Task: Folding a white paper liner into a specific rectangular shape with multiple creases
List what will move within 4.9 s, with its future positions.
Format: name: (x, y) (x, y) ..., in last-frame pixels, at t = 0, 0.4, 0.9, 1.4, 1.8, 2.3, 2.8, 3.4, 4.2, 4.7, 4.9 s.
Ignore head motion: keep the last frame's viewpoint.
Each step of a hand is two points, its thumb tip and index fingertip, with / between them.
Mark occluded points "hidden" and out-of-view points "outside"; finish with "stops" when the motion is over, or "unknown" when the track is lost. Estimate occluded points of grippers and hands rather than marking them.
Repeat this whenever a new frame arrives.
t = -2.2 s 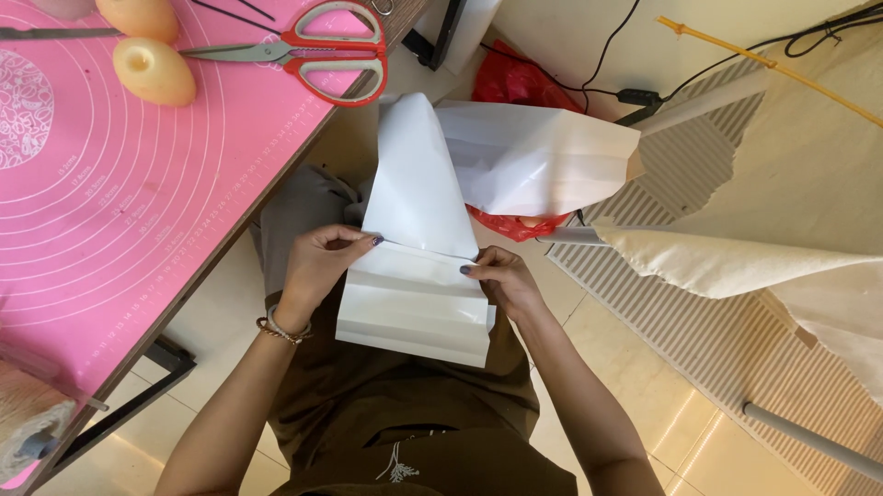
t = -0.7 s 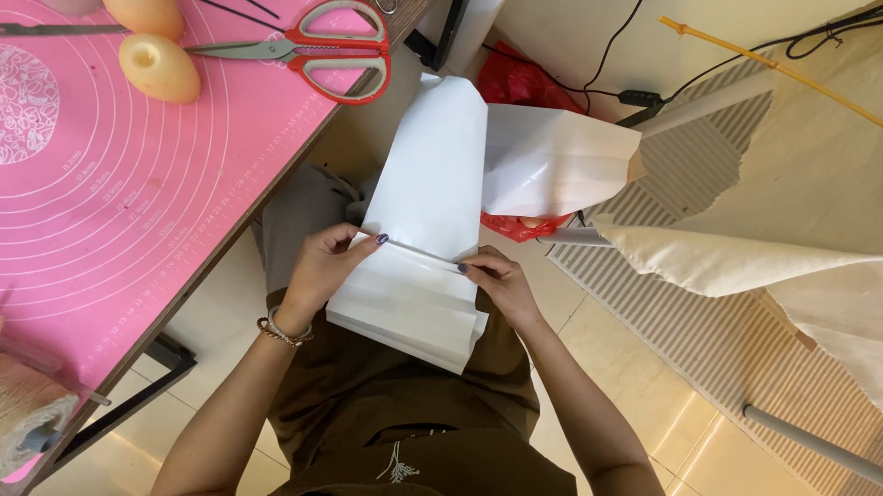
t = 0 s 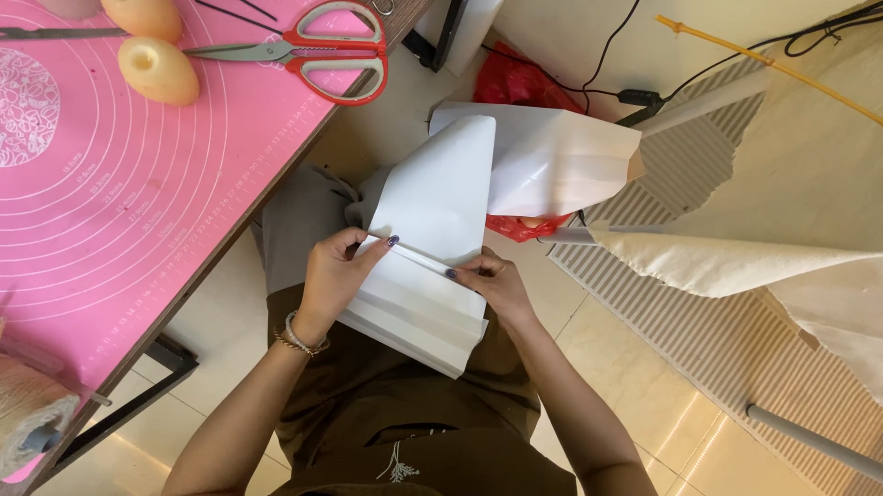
left hand: (388, 245)/(378, 253) (386, 241)/(378, 245) (391, 235)/(386, 235) (410, 239)/(430, 203) (427, 235)/(449, 200) (433, 230)/(452, 192) (428, 234)/(442, 189) (416, 224)/(409, 179) (383, 245)/(368, 240) (372, 277)/(377, 256) (370, 279)/(375, 244)
right hand: (454, 280)/(458, 278) (455, 278)/(457, 269) (465, 273)/(466, 275) (465, 274)/(463, 276) (462, 276)/(467, 286) (460, 273)/(472, 285) (432, 316)/(438, 275) (427, 328)/(433, 276) (449, 292)/(463, 277) (455, 277)/(461, 261) (461, 273)/(463, 246)

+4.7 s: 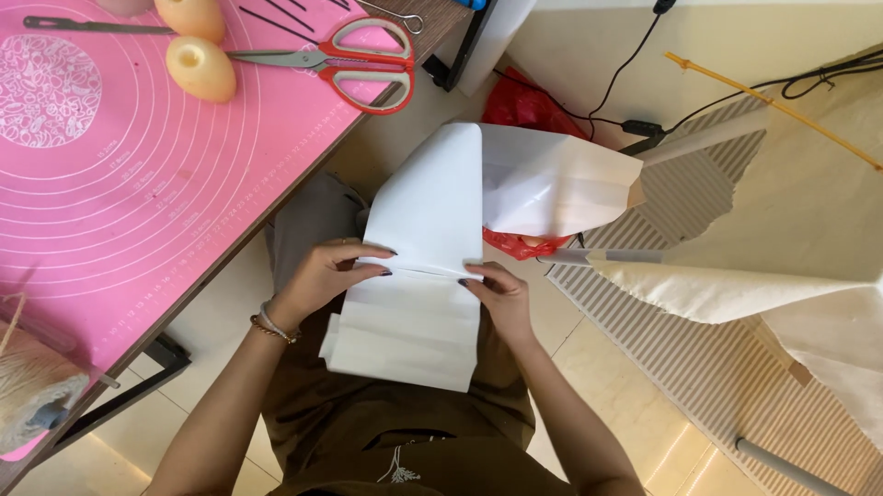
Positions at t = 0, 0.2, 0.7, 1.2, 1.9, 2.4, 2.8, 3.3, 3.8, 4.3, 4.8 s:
white creased paper liner: (421, 271) (423, 269) (425, 262) (427, 257) (429, 257) (427, 257) (429, 261) (433, 260) (431, 261) (432, 256) (436, 261)
left hand: (384, 275)/(391, 254) (381, 277)/(389, 243) (389, 271)/(389, 246) (386, 267)/(386, 247) (387, 265)/(386, 250) (392, 260)/(390, 248) (390, 266)/(386, 243) (393, 267)/(393, 240) (394, 265)/(394, 244) (395, 256)/(393, 241) (404, 269)/(398, 253)
right hand: (461, 282)/(468, 266) (468, 277)/(472, 252) (474, 273)/(477, 253) (477, 268)/(479, 252) (481, 261)/(486, 253) (467, 270)/(483, 210) (476, 277)/(477, 241) (478, 268)/(480, 246) (481, 270)/(479, 258) (481, 255)/(482, 249) (489, 260)/(492, 258)

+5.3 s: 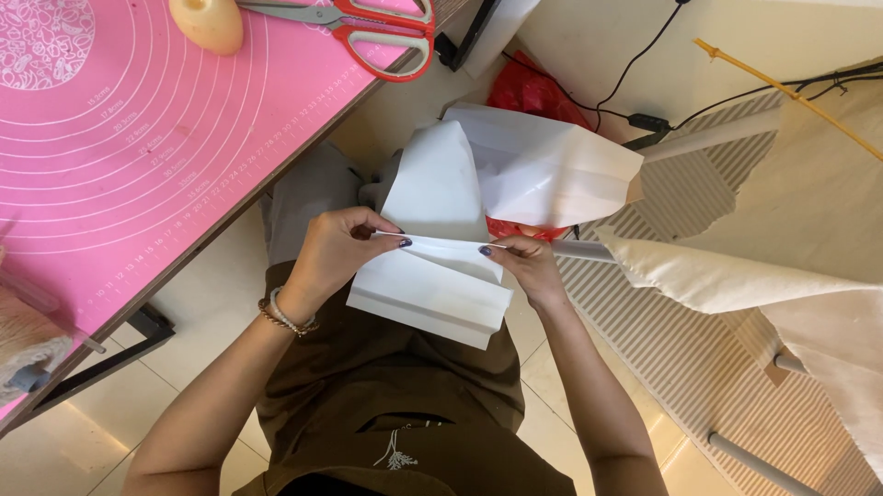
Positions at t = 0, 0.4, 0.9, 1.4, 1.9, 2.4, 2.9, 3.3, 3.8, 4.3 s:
white creased paper liner: (439, 244) (435, 247) (431, 251) (428, 256) (426, 260) (427, 259) (429, 259) (433, 262) (433, 261) (432, 251)
left hand: (403, 248)/(398, 233) (399, 249)/(393, 235) (394, 249)/(391, 238) (394, 249)/(388, 241) (389, 254)/(382, 247) (394, 256)/(378, 231) (394, 250)/(378, 214) (400, 262)/(405, 240) (400, 260)/(404, 239) (394, 250)/(394, 235)
right hand: (485, 250)/(489, 249) (481, 259)/(486, 254) (471, 267)/(474, 268) (464, 278)/(472, 276) (460, 279)/(469, 277) (462, 282)/(472, 279) (466, 281)/(477, 278) (474, 283)/(485, 283) (476, 283)/(485, 284) (477, 265)/(497, 257)

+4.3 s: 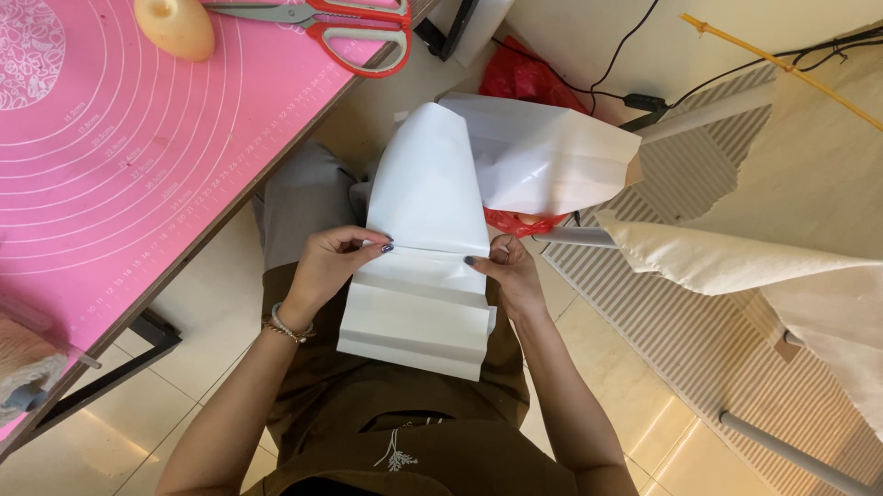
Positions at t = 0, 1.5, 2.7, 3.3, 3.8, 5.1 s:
left hand: (385, 252)/(385, 236) (379, 240)/(375, 226) (381, 239)/(381, 225) (384, 249)/(385, 235) (386, 253)/(384, 241) (454, 294)/(448, 268)
right hand: (472, 261)/(492, 252) (470, 254)/(472, 248) (394, 304)/(394, 259) (420, 290)/(402, 258) (464, 252)/(463, 224) (475, 262)/(475, 253)

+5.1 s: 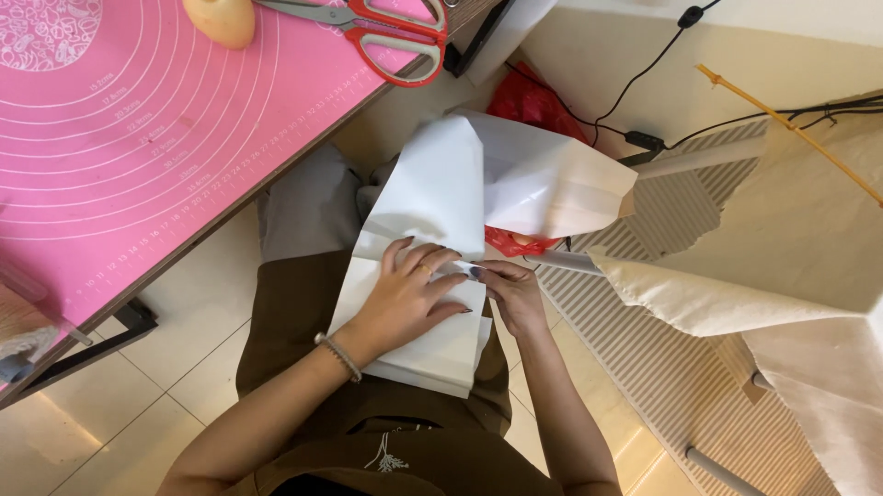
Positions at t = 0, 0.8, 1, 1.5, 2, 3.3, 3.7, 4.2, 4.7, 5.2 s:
white creased paper liner: (421, 260) (416, 263) (415, 262) (419, 256) (426, 255) (425, 245) (426, 243) (425, 240) stops
left hand: (465, 305)/(463, 278) (460, 279)/(448, 278) (463, 277)/(446, 279) (463, 279)/(453, 276) (411, 266)/(393, 208) (396, 253)/(383, 243) (394, 251)/(382, 243) (398, 251)/(390, 234) (395, 247)/(383, 227) (401, 244)/(367, 210)
right hand: (481, 275)/(481, 267) (479, 280)/(472, 273) (472, 287)/(469, 274) (458, 291)/(465, 269) (469, 280)/(473, 262) (473, 270)/(480, 254) (478, 260)/(482, 247) (479, 250)/(483, 240) (482, 248)/(488, 240) (482, 240)/(505, 221)

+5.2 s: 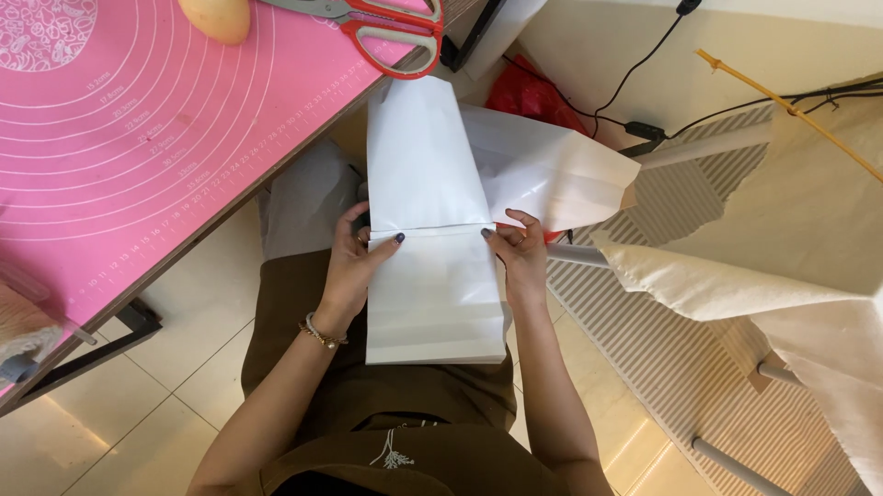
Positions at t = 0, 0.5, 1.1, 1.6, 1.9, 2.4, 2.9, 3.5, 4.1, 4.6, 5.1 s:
white creased paper liner: (432, 229) (428, 229) (439, 230) (430, 233) (437, 238) (444, 255) (445, 256) (439, 258) (434, 254) (436, 252) (438, 264)
left hand: (404, 238)/(369, 204) (402, 238)/(367, 205) (406, 238)/(371, 206) (408, 243)/(371, 208) (412, 247)/(374, 213) (410, 263)/(421, 247) (406, 263)/(415, 245) (403, 265)/(413, 243) (409, 263)/(407, 238) (413, 255)/(409, 226) (414, 270)/(424, 243)
right hand: (485, 233)/(508, 214) (471, 232)/(502, 213) (401, 287)/(402, 239) (475, 241)/(476, 202) (481, 240)/(487, 223) (483, 261)/(486, 246) (484, 274)/(488, 238) (486, 268)/(487, 252) (476, 266)/(477, 251) (474, 264)/(473, 249) (476, 271)/(477, 253)

